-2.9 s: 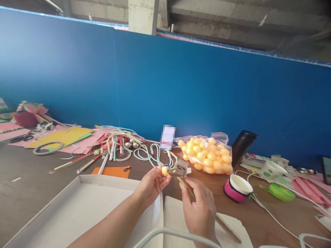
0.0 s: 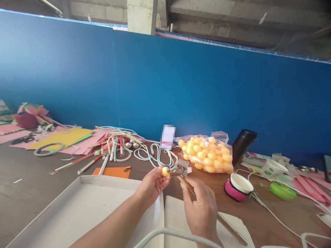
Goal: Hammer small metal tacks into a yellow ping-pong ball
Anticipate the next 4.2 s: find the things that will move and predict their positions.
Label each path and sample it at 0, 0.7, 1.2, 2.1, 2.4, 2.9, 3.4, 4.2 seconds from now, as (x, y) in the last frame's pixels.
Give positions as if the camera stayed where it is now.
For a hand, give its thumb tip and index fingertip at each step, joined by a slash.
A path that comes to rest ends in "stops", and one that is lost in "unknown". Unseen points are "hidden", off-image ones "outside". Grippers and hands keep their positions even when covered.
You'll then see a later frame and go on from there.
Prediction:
yellow ping-pong ball with metal tacks: (165, 172) (165, 172) (165, 172) (162, 168) (163, 168) (170, 176) (173, 180) (197, 176)
small wooden-handled hammer: (192, 191) (191, 191) (191, 191) (186, 193) (181, 202) (182, 205) stops
left hand: (162, 167)/(164, 168) (163, 167)/(164, 169) (163, 167)/(164, 169) (158, 164)/(160, 165) (159, 164)/(160, 165) (166, 170)/(170, 172) (170, 174)/(174, 175) (179, 170)/(179, 172)
right hand: (184, 186)/(185, 179) (183, 186)/(184, 180) (183, 186)/(184, 180) (183, 191)/(180, 184) (180, 200)/(175, 199) (181, 181)/(179, 173) (179, 180)/(175, 172) (203, 175)/(201, 171)

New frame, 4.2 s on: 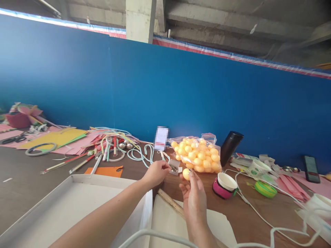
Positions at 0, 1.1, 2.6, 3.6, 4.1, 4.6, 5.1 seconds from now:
yellow ping-pong ball with metal tacks: (187, 174) (183, 175) (171, 177) stops
left hand: (170, 169)/(170, 171) (180, 169)/(180, 165) (165, 178)/(169, 175) (164, 175)/(165, 171) (166, 178)/(168, 175) (167, 173)/(166, 176) (165, 174)/(165, 176)
right hand: (191, 173)/(191, 170) (187, 173)/(185, 170) (175, 174)/(172, 173) (175, 174)/(173, 170) (174, 174)/(172, 170) (173, 176)/(172, 169) (170, 179)/(172, 168)

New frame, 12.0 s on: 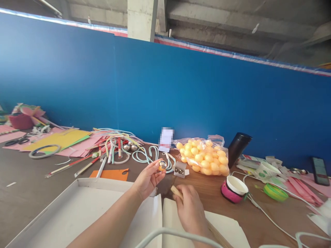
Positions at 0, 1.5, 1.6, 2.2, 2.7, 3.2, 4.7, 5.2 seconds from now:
yellow ping-pong ball with metal tacks: (162, 166) (168, 174) (168, 174) (168, 172) (159, 165) (161, 164) (158, 163) (159, 164)
small wooden-handled hammer: (185, 201) (191, 194) (191, 194) (204, 182) (184, 193) (183, 184) (174, 184) (173, 185)
left hand: (159, 164)/(162, 159) (166, 169)/(168, 170) (166, 169)/(168, 170) (165, 168)/(167, 168) (157, 162)/(157, 162) stops
right hand: (180, 195)/(177, 191) (183, 187)/(182, 179) (183, 187)/(183, 179) (194, 173)/(197, 172) (186, 173)/(182, 170) (187, 178)/(178, 173) (175, 185)/(168, 192) (175, 185)/(168, 193)

